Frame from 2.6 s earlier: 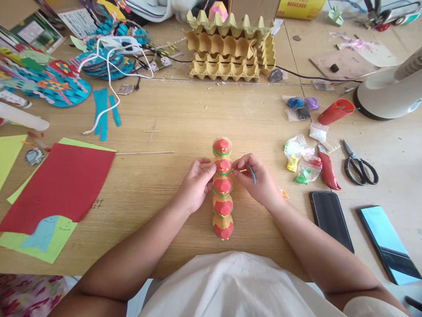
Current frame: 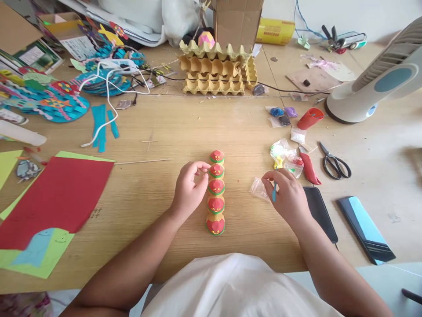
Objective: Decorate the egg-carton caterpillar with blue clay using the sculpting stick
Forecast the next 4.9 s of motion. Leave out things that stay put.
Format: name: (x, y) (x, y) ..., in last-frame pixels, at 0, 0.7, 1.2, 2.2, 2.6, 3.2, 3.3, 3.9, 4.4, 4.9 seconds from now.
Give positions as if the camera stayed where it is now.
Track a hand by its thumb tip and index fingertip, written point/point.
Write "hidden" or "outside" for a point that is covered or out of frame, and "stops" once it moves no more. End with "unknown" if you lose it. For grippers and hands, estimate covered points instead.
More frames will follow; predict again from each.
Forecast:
blue sculpting stick: (274, 191) (250, 193) (253, 195) (257, 195) (253, 191) (251, 196) stops
left hand: (204, 174)/(209, 168) (227, 191)/(232, 188) (222, 191)/(228, 193) (225, 192)/(229, 189) (225, 192)/(230, 188) (229, 194)/(232, 193) (229, 194)/(232, 194) (227, 191)/(231, 189) stops
right hand: (265, 178)/(263, 182) (230, 188)/(229, 192) (231, 189)/(227, 192) (236, 184)/(235, 196) (236, 185)/(234, 192) (229, 192)/(233, 201) (229, 192)/(233, 201) (230, 191)/(230, 196) stops

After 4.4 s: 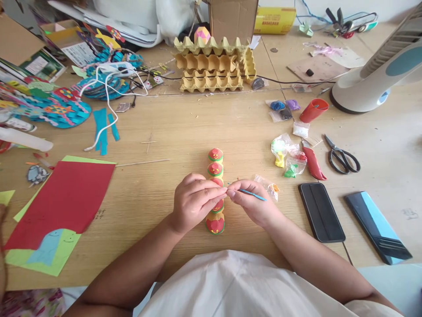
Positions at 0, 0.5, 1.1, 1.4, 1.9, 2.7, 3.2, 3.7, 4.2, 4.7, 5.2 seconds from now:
blue sculpting stick: (249, 193) (250, 195) (250, 197) (251, 195) (250, 190) (253, 188) (254, 186) (254, 184) (258, 166) (244, 153) (239, 159)
left hand: (222, 191)/(228, 190) (221, 189)/(227, 188) (222, 191)/(227, 189) (223, 191)/(228, 190) (221, 187)/(222, 189) (213, 177)/(215, 182) (210, 174)/(212, 185) (201, 166)/(202, 178) (196, 163)/(197, 170) (196, 157)/(197, 165) (209, 157)/(209, 160)
right hand: (228, 191)/(227, 193) (225, 190)/(226, 194) (227, 191)/(228, 196) (226, 191)/(225, 195) (231, 188)/(232, 192) (237, 184)/(236, 190) (237, 183)/(239, 189) (236, 181)/(238, 183) (237, 158)/(242, 164) (224, 148)/(226, 153) (223, 154)/(223, 157)

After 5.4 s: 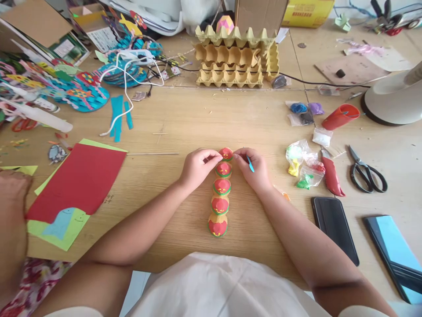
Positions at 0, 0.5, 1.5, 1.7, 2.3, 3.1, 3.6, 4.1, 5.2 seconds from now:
red and green egg-carton caterpillar: (222, 189) (222, 189) (222, 189) (222, 189) (222, 189) (220, 195) (222, 195) stops
right hand: (234, 155)/(233, 158) (234, 155)/(231, 156) (233, 154)/(230, 156) (233, 153)/(232, 158) (235, 157)/(234, 162) (232, 155)/(235, 161) (232, 159)/(233, 163) (227, 163)/(230, 164) (225, 163)/(233, 165)

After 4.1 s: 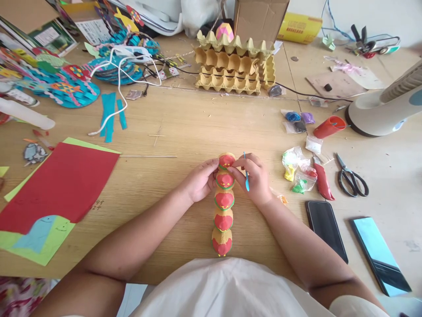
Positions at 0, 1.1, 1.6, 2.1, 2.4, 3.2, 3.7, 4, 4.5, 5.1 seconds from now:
blue sculpting stick: (246, 173) (247, 171) (248, 170) (248, 171) (250, 168) (250, 166) (251, 167) (258, 166) (256, 167) (253, 169)
right hand: (229, 168)/(231, 169) (227, 169)/(234, 170) (227, 168)/(233, 169) (230, 167)/(233, 169) (235, 166)/(238, 168) (229, 165)/(238, 163) (229, 165)/(238, 163) (244, 153)/(240, 158) (239, 166)/(240, 167) (238, 170)/(238, 169)

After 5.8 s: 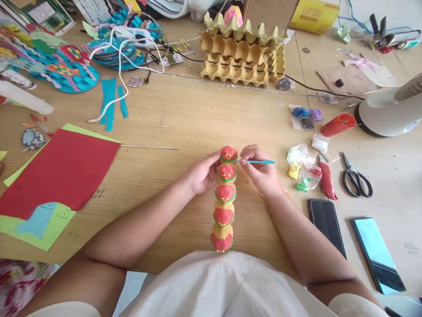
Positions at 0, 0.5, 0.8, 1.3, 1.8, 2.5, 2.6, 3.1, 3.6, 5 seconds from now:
left hand: (224, 149)/(229, 153) (224, 151)/(229, 154) (227, 153)/(230, 157) (230, 159)/(229, 159) (230, 157)/(229, 155) (228, 157)/(227, 155) (228, 156)/(227, 155) (228, 156)/(226, 156) (224, 150)/(230, 153) (224, 151)/(224, 157)
right hand: (240, 159)/(243, 163) (245, 154)/(248, 159) (253, 149)/(254, 156) (249, 151)/(251, 158) (249, 152)/(250, 158) (250, 152)/(251, 157) (250, 152)/(250, 158) (248, 153)/(248, 159) (246, 152)/(247, 159) (234, 159)/(235, 162)

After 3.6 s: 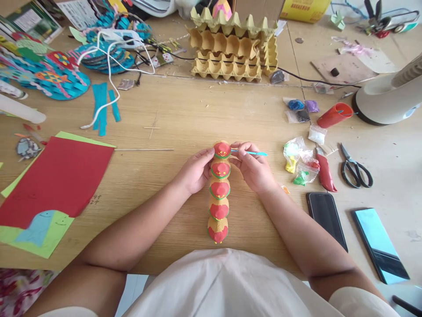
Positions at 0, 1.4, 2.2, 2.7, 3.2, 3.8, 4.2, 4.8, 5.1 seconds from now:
blue sculpting stick: (251, 152) (245, 158) (249, 156) stops
right hand: (239, 149)/(241, 155) (227, 156)/(229, 159) (233, 154)/(235, 158) stops

